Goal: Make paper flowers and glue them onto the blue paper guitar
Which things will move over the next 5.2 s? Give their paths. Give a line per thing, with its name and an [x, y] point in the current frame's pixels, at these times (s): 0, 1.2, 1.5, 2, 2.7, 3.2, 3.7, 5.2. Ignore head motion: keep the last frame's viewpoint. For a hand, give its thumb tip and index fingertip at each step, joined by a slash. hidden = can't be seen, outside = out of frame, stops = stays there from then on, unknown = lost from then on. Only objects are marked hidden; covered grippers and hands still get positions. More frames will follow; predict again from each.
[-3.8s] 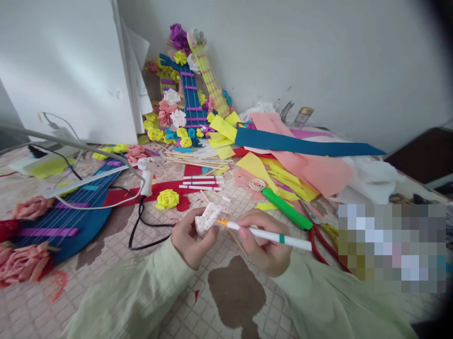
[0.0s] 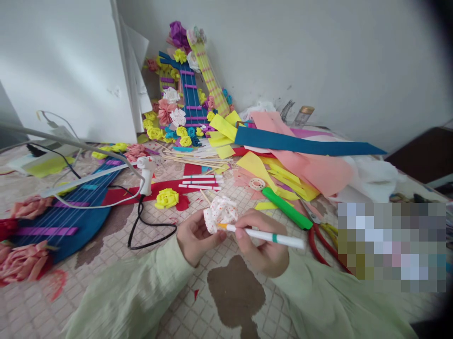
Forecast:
white paper flower with orange specks: [221, 214] [213, 218] [212, 220] [211, 219] [214, 218] [214, 215] [213, 212] [210, 209]
white marker with orange tip: [263, 235] [279, 231] [269, 234] [276, 232] [280, 220] [265, 227] [270, 226] [269, 223]
left hand: [226, 234]/[221, 214] [224, 228]/[213, 207] [225, 232]/[214, 209] [223, 226]/[212, 208] [205, 217]/[209, 206] [207, 217]/[206, 205] [206, 215]/[204, 206] [202, 212]/[202, 204]
right hand: [240, 234]/[236, 232] [256, 223]/[255, 220] [243, 227]/[241, 223] [250, 224]/[248, 219] [258, 214]/[255, 214] [244, 225]/[242, 225] [248, 225]/[246, 223] [246, 220]/[244, 220]

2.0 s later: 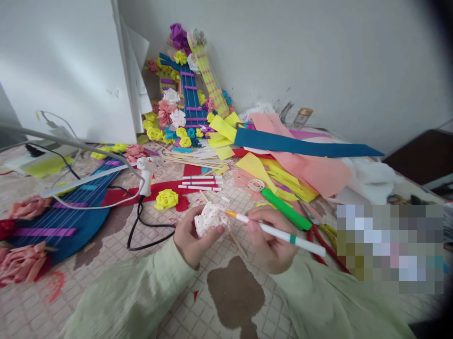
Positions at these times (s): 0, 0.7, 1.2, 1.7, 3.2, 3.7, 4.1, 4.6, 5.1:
white paper flower with orange specks: [211, 219] [214, 218] [214, 216] [213, 213] [210, 210] [210, 211] [211, 209] [210, 210] [225, 231]
white marker with orange tip: [276, 233] [280, 220] [265, 228] [270, 227] [269, 224] [263, 222] [268, 232] [257, 236] [288, 209]
left hand: [224, 227]/[212, 209] [206, 217]/[209, 207] [207, 217]/[206, 206] [206, 215]/[205, 206] [203, 213]/[202, 205] [202, 212]/[207, 207] [205, 214]/[204, 207] [209, 218]/[202, 212] [220, 229]/[221, 221]
right hand: [250, 224]/[249, 220] [258, 215]/[256, 214] [244, 226]/[243, 226] [248, 225]/[246, 224] [246, 221]/[244, 221] [245, 221]/[243, 223] [244, 231]/[242, 228] [236, 236]/[233, 233] [270, 204]/[267, 205]

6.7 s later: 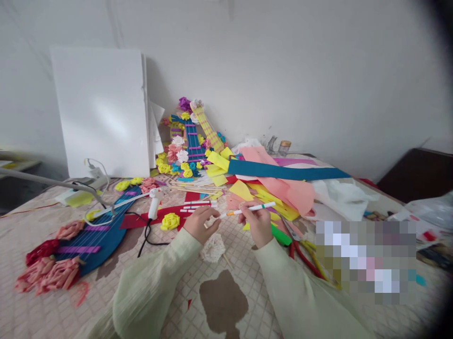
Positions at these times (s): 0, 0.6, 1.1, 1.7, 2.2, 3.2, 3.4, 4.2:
white paper flower with orange specks: [213, 249] [213, 249] [213, 249] [213, 249] [213, 250] [165, 237] [167, 236] [147, 248]
white marker with orange tip: [252, 209] [243, 217] [226, 197] [196, 203] stops
small white marker cap: [221, 217] [219, 227] hidden hidden hidden hidden hidden hidden
left hand: [218, 220]/[220, 218] [216, 229]/[219, 231] [207, 238]/[212, 227] [193, 238]/[204, 238] [212, 270]/[214, 230] [167, 248]/[160, 230] [170, 249]/[161, 229] [147, 262]/[138, 236]
right hand: [242, 207]/[243, 211] [231, 222]/[230, 223] [234, 209]/[228, 196] [208, 202]/[204, 201] [219, 246]/[213, 232] [231, 230]/[227, 223] stops

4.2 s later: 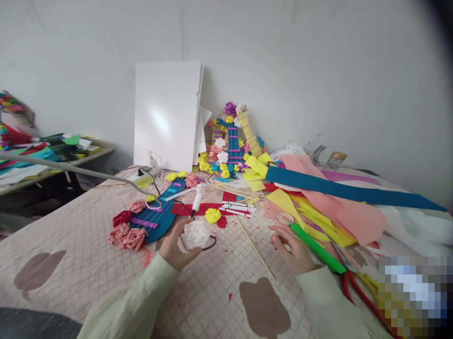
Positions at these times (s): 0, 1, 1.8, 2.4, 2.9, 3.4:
white paper flower with orange specks: [196, 234] [162, 229] [165, 221] stops
left hand: [197, 246]/[191, 222] [161, 237]/[159, 216] [169, 229]/[163, 210] [152, 236]/[148, 222] [104, 233]/[97, 232] [164, 231]/[159, 219]

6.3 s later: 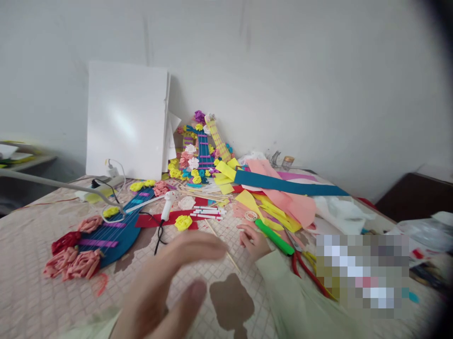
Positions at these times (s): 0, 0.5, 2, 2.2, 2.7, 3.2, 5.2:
yellow paper flower: [183, 222] [186, 222] [191, 229] [200, 231] [199, 276] [196, 244] [132, 274]
white hot glue gun: [167, 205] [167, 205] [167, 205] [167, 205] [167, 205] [167, 205] [183, 177]
right hand: [242, 234]/[237, 230] [242, 234]/[237, 228] [213, 238]/[210, 242] [208, 248]/[208, 251] [247, 223]/[244, 231] [205, 261]/[203, 267] [175, 188]/[178, 187]

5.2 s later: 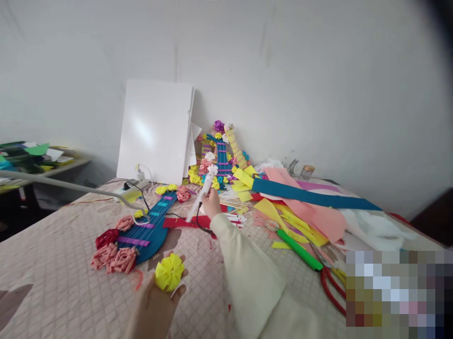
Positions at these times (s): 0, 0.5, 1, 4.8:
yellow paper flower: [170, 272] [194, 248] [215, 227] [233, 234]
white hot glue gun: [208, 183] [269, 184] [301, 199] hidden
right hand: [201, 193]/[204, 192] [260, 193]/[257, 191] [293, 216]/[281, 211] unknown

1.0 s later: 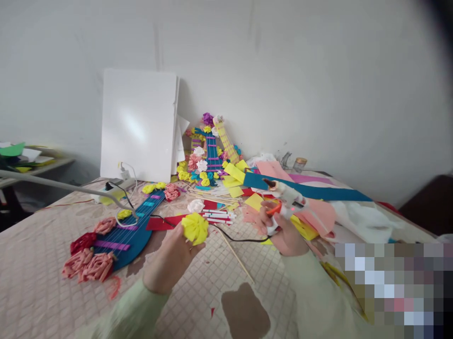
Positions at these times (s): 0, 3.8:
yellow paper flower: [195, 228] [213, 235]
left hand: [183, 224]/[194, 216] [212, 250]/[211, 222]

